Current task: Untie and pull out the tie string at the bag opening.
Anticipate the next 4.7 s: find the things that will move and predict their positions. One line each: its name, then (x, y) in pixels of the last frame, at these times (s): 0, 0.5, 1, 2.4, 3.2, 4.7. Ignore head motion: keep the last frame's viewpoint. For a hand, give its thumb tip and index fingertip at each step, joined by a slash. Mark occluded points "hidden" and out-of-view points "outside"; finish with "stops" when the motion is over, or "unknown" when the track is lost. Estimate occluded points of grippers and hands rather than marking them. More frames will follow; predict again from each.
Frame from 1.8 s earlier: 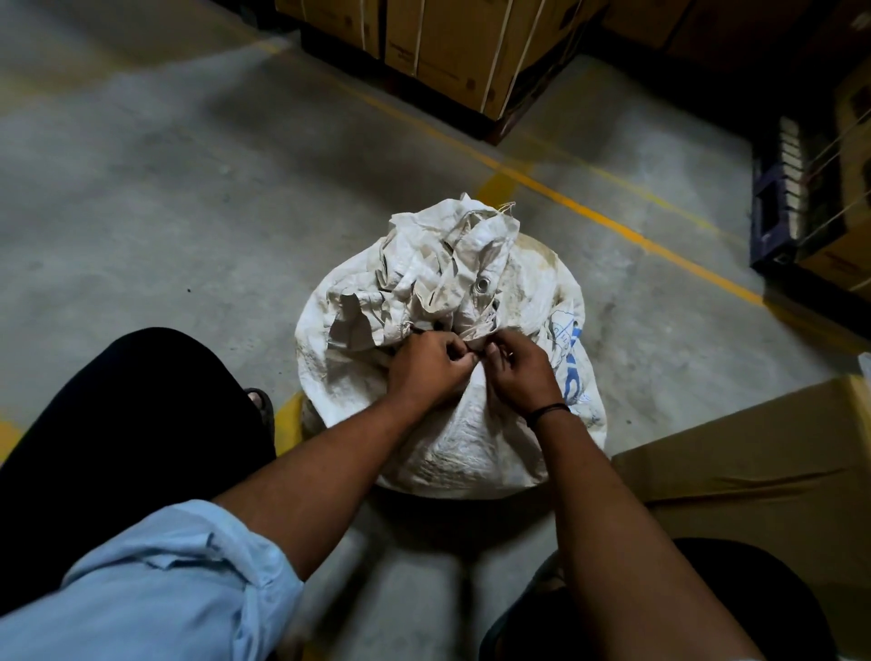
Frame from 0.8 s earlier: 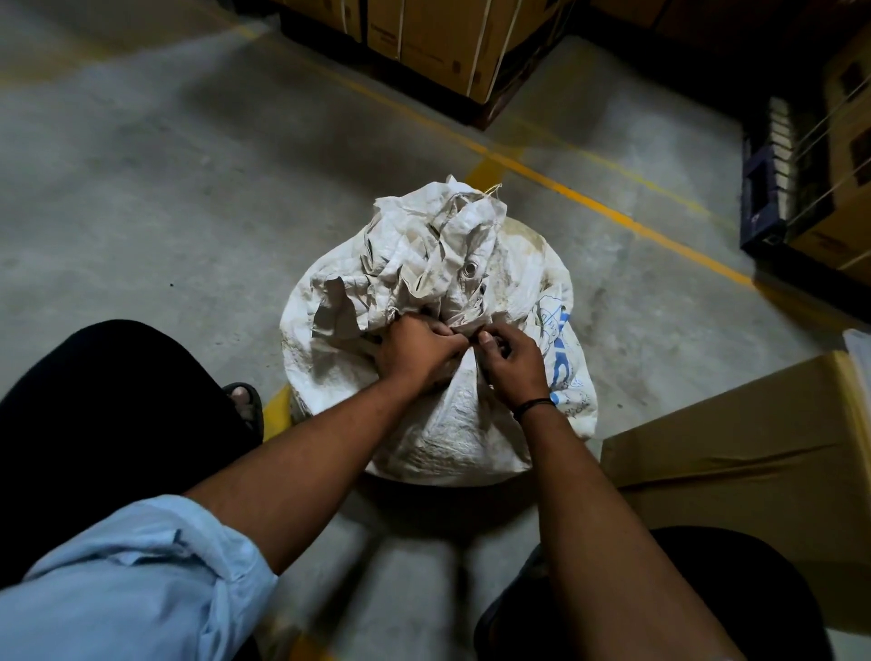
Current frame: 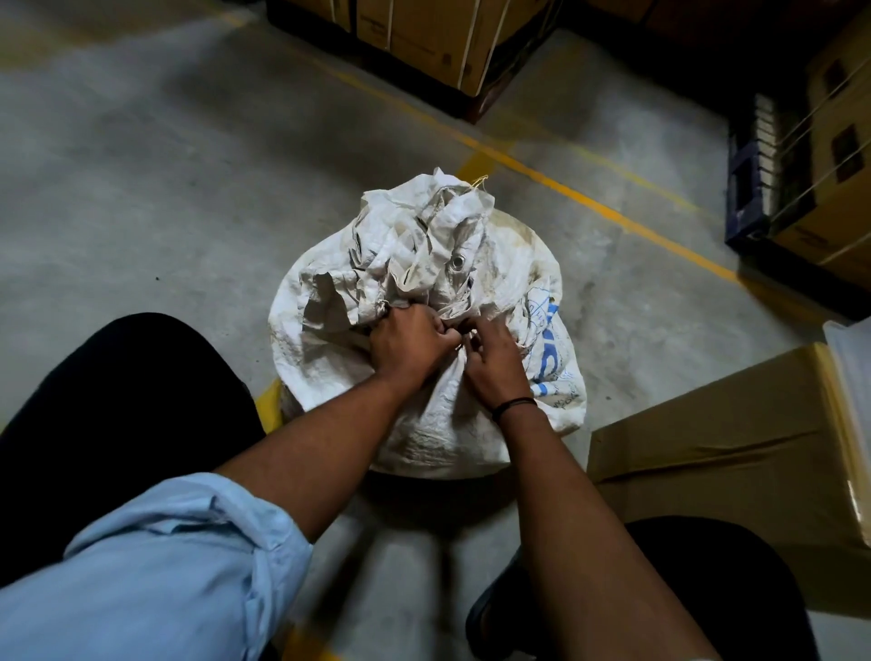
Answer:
thin black tie string: (463, 331) (459, 338) (454, 337) (495, 319) (502, 326) (508, 335)
left hand: (457, 330)/(443, 334) (451, 338)/(435, 348) (455, 343)/(445, 347) (494, 272)/(489, 266) (485, 317)/(497, 320) (503, 326)/(490, 320)
right hand: (471, 350)/(457, 327) (472, 355)/(459, 333) (461, 339)/(463, 337) (503, 342)/(503, 334) stops

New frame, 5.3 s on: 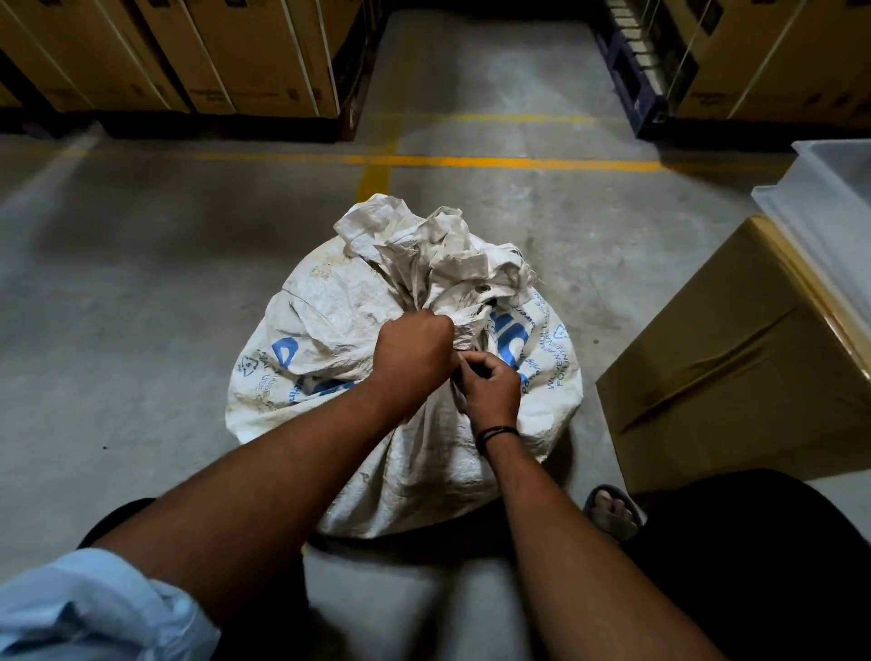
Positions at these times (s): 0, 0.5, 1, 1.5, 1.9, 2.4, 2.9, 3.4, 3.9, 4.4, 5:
thin black tie string: (456, 356) (447, 354) (440, 349) stops
left hand: (447, 347)/(434, 345) (441, 343)/(423, 330) (433, 353)/(420, 344) (428, 353)/(414, 345) (431, 350)/(412, 346) (429, 348)/(415, 345) (444, 348)/(423, 343) (433, 351)/(416, 346) (422, 352)/(409, 347) (418, 349)/(411, 347) (431, 351)/(426, 347)
right hand: (455, 359)/(455, 358) (453, 362)/(452, 355) (450, 362)/(442, 344) (444, 364)/(436, 345) (443, 364)/(437, 349) (442, 364)/(438, 350) (443, 366)/(438, 353) (443, 368)/(439, 355) (438, 370)/(440, 360) (447, 354)/(444, 357) (445, 357)/(441, 355)

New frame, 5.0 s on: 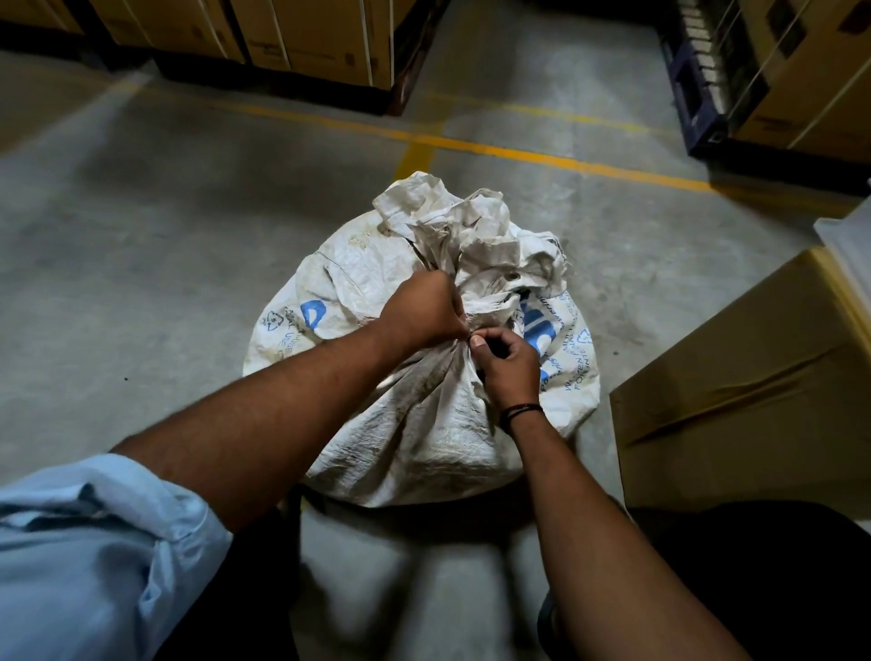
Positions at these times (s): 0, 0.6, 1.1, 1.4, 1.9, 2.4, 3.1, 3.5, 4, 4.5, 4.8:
thin black tie string: (470, 333) (471, 333) (469, 334) (469, 332) (469, 340) (460, 332) (459, 333) (466, 333) (449, 323) (458, 328) (466, 332)
left hand: (464, 332)/(459, 327) (467, 335)/(457, 327) (467, 337)/(460, 327) (474, 339)/(456, 327) (463, 339)/(452, 329) (445, 334)/(447, 329) (445, 336)/(456, 330) (446, 334)/(457, 329) (431, 329)/(439, 318) (444, 348)/(447, 323) (447, 350)/(454, 327)
right hand: (475, 341)/(472, 338) (474, 341)/(472, 337) (475, 342)/(472, 337) (476, 342)/(471, 336) (459, 355)/(465, 340) (456, 345)/(468, 342) (468, 336)/(471, 340) (478, 341)/(477, 346) (461, 328)/(462, 333) (474, 332)/(470, 336) (476, 339)/(470, 345)

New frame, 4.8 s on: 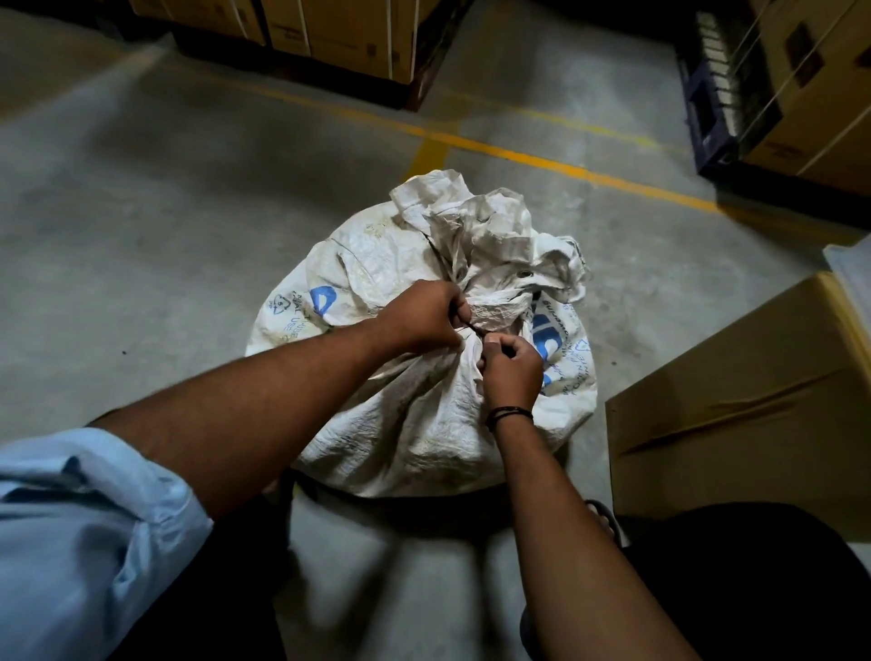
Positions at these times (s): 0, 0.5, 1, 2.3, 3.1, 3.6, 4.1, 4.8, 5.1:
thin black tie string: (476, 330) (485, 340) (470, 333) (449, 314) (451, 314) (447, 315) (466, 319) (447, 318) (446, 318)
left hand: (456, 346)/(465, 324) (456, 345)/(474, 334) (500, 308)/(451, 298) (454, 273)/(440, 308) (458, 274)/(445, 307) (467, 282)/(438, 307) (467, 313)/(441, 328) (442, 315)/(423, 335) (437, 312)/(420, 331)
right hand: (485, 337)/(479, 343) (500, 346)/(490, 349) (464, 352)/(460, 340) (458, 327)/(469, 319) (471, 324)/(471, 323) (463, 336)/(457, 323) (462, 323)/(461, 318) (456, 324)/(454, 326) (456, 324)/(456, 326)

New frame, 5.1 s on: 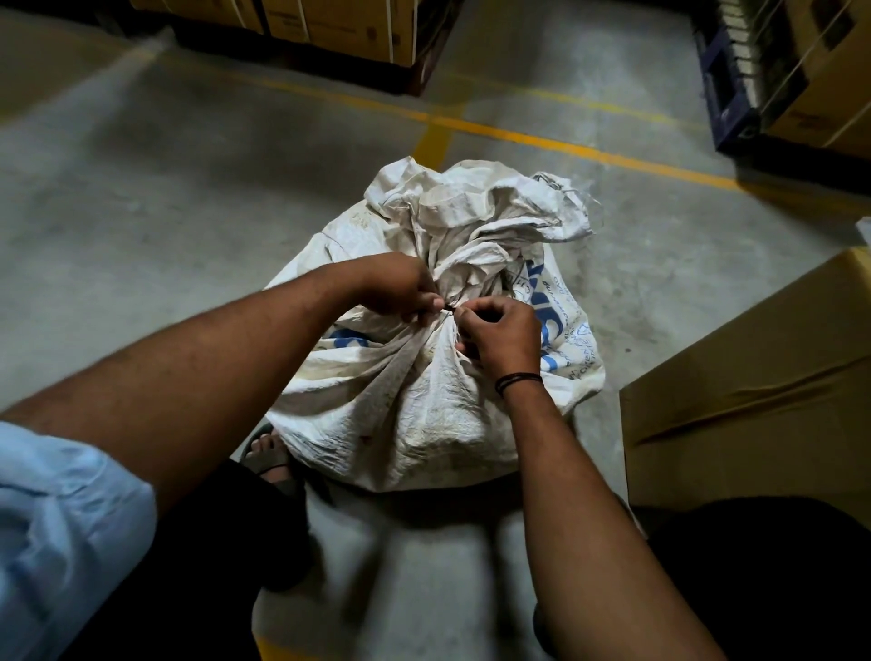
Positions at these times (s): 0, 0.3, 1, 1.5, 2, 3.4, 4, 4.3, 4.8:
thin black tie string: (449, 307) (449, 306) (450, 311) (458, 317) (462, 322) (418, 285) (446, 315) (466, 318) (599, 284)
left hand: (439, 301)/(422, 322) (443, 301)/(423, 321) (426, 304)/(456, 308) (464, 311)/(473, 294) (458, 312)/(454, 307) (412, 263)/(398, 274) (435, 314)/(423, 320) (460, 322)/(473, 305) (567, 290)/(570, 283)
right hand: (460, 314)/(459, 315) (458, 311)/(458, 311) (470, 316)/(465, 312) (474, 322)/(478, 314) (472, 327)/(479, 320) (474, 324)/(477, 322) (475, 326)/(477, 327) (478, 323)/(484, 318) (631, 271)/(644, 267)

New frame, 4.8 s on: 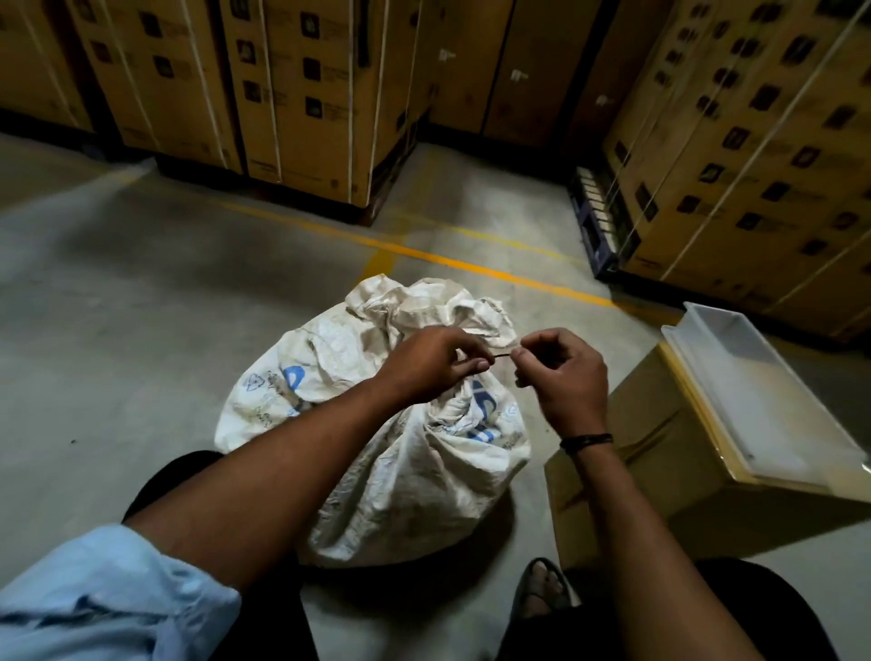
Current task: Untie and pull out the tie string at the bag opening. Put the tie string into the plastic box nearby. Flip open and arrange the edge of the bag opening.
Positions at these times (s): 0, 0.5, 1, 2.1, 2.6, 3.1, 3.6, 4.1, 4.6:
white woven sack with blue print: (395, 425) (395, 425) (395, 425) (395, 425) (384, 424) (389, 419) (397, 420) (397, 412) (409, 409)
thin black tie string: (501, 354) (670, 332) (826, 366) (760, 361) hidden hidden hidden hidden hidden
left hand: (486, 363)/(488, 359) (615, 289)/(618, 286) (779, 320)/(791, 311) (485, 337)/(485, 338) (391, 342)/(393, 339) (394, 308)/(400, 276) (404, 389)/(411, 362) (388, 371)/(418, 349) (398, 380)/(411, 349)
right hand: (519, 349)/(526, 347) (703, 383)/(702, 368) (838, 414)/(824, 410) (551, 347)/(547, 350) (449, 339)/(444, 326) (441, 334)/(443, 329) (440, 392)/(439, 366) (444, 416)/(460, 381) (452, 379)/(480, 378)

